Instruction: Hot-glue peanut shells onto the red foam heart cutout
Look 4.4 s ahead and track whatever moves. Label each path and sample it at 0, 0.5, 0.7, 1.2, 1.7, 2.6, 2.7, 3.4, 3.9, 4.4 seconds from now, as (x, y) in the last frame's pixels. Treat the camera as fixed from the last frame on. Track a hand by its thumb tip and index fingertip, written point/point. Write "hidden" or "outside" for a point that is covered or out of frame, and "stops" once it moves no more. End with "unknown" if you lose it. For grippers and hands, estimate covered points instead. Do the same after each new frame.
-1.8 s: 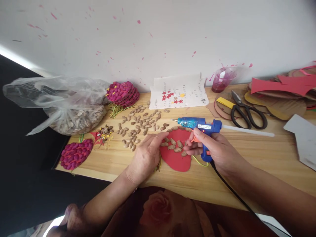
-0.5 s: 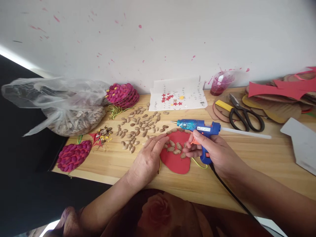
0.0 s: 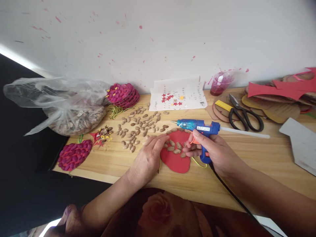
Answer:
blue hot glue gun: (201, 128) (209, 121) (212, 118) (211, 117) (221, 111) (218, 112) (216, 113) (230, 113) (241, 115) (241, 114)
red foam heart cutout: (176, 151) (176, 151) (177, 151) (180, 151) (195, 142) (197, 148) stops
left hand: (158, 147)/(169, 137) (164, 158)/(167, 146) (170, 167)/(169, 148) (174, 172)/(171, 147) (181, 191)/(193, 173) (167, 150)/(172, 136) (166, 143)/(171, 127) (166, 132)/(174, 124) (176, 129)/(184, 123) (182, 164)/(205, 125)
right hand: (192, 131)/(191, 142) (198, 124)/(197, 136) (201, 120)/(199, 128) (202, 118)/(198, 127) (211, 112)/(207, 123) (206, 113)/(207, 124) (206, 114)/(207, 126) (218, 113)/(216, 123) (230, 115)/(230, 126) (233, 112)/(227, 126)

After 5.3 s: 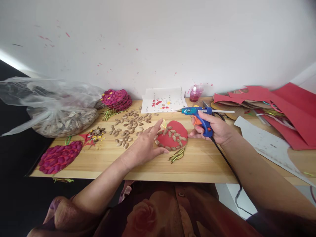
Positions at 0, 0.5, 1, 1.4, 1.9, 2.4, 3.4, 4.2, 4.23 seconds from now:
left hand: (166, 150)/(163, 119) (162, 150)/(158, 122) (164, 151)/(155, 121) (161, 144)/(156, 124) (160, 122)/(168, 111) (146, 125)/(154, 114) (152, 134)/(160, 124) (127, 117)/(124, 123) (128, 117)/(125, 123)

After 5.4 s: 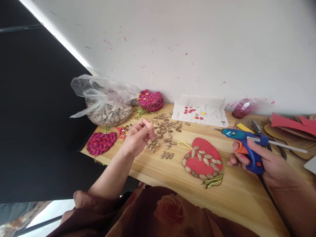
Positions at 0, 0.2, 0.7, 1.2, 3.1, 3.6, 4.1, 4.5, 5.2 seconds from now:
blue hot glue gun: (248, 138) (247, 138) (247, 137) (246, 137) (248, 141) (245, 145) (251, 137) stops
peanut shell: (163, 155) (163, 155) (163, 155) (163, 155) (163, 155) (163, 155) (159, 149) (158, 144) (159, 142)
left hand: (154, 125)/(148, 129) (150, 125)/(145, 128) (147, 127)/(142, 128) (146, 129)/(143, 129) (162, 155)/(166, 139) (157, 152)/(163, 137) (156, 145)/(160, 136) (164, 143)/(164, 142) (161, 142)/(167, 134)
right hand: (245, 138)/(237, 147) (244, 138)/(237, 146) (242, 139)/(236, 147) (242, 139)/(237, 147) (243, 143)/(237, 148) (244, 148)/(238, 155) (248, 137)/(241, 145) (248, 135)/(239, 145) (248, 136)/(238, 144)

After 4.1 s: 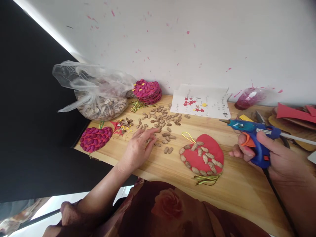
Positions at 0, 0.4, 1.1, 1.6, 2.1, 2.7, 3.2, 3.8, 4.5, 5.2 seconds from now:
blue hot glue gun: (258, 130) (259, 128) (258, 129) (258, 130) (260, 131) (265, 133) (261, 134) (265, 134) (268, 133) (275, 140)
peanut shell: (157, 144) (157, 138) (158, 136) (163, 135) (189, 139) hidden hidden hidden hidden (213, 128)
left hand: (153, 140)/(158, 130) (162, 138)/(163, 137) (159, 137)/(165, 128) (163, 137)/(167, 129) (186, 140)/(190, 134) (200, 138)/(202, 134) (192, 137)/(199, 134) (199, 139)/(201, 135) (197, 137)/(200, 139) (214, 130)/(208, 126)
right hand: (255, 130)/(245, 138) (253, 128)/(243, 138) (254, 129)/(242, 137) (255, 130)/(241, 139) (258, 131)/(245, 140) (261, 133)/(249, 145) (259, 136)/(248, 148) (267, 137)/(256, 150) (265, 134)/(249, 144) (269, 143)/(252, 150)

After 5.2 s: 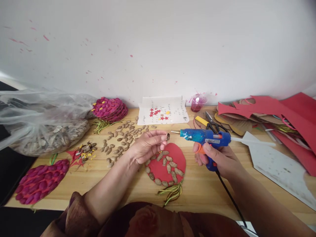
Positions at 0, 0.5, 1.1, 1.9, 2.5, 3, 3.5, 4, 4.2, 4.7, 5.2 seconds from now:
blue hot glue gun: (208, 138) (206, 141) (205, 141) (206, 140) (205, 140) (204, 140) (203, 144) stops
left hand: (168, 138)/(166, 135) (167, 138)/(166, 134) (167, 139)/(166, 134) (167, 139)/(166, 133) (167, 138)/(165, 133) (166, 138)/(164, 132) (165, 136)/(164, 131) (166, 137)/(164, 131) (165, 137)/(164, 131) (165, 137)/(164, 131) (163, 135)/(162, 130)
right hand: (204, 142)/(198, 150) (199, 147)/(198, 156) (199, 148)/(199, 158) (199, 146)/(201, 160) (199, 147)/(202, 161) (198, 147)/(200, 158) (197, 151)/(201, 164) (196, 151)/(201, 166) (196, 151)/(202, 167) (196, 151)/(202, 167) (194, 150)/(196, 161)

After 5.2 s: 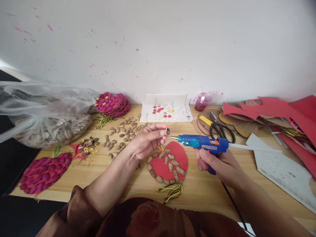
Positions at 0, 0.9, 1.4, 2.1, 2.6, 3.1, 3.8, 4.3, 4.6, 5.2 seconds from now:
blue hot glue gun: (205, 144) (204, 136) (206, 135) (203, 135) stops
peanut shell: (167, 132) (171, 143) (176, 146) (176, 147) stops
left hand: (167, 133)/(165, 128) (172, 146)/(171, 142) (173, 148)/(176, 145) (171, 149)/(177, 140) (169, 145)/(175, 142) (173, 148)/(174, 148) (171, 148)/(173, 150) (170, 148)/(173, 151) (168, 144)/(172, 147) (171, 147)/(172, 148)
right hand: (198, 150)/(199, 161) (200, 135)/(194, 147) (202, 133)/(197, 146) (200, 133)/(194, 146) stops

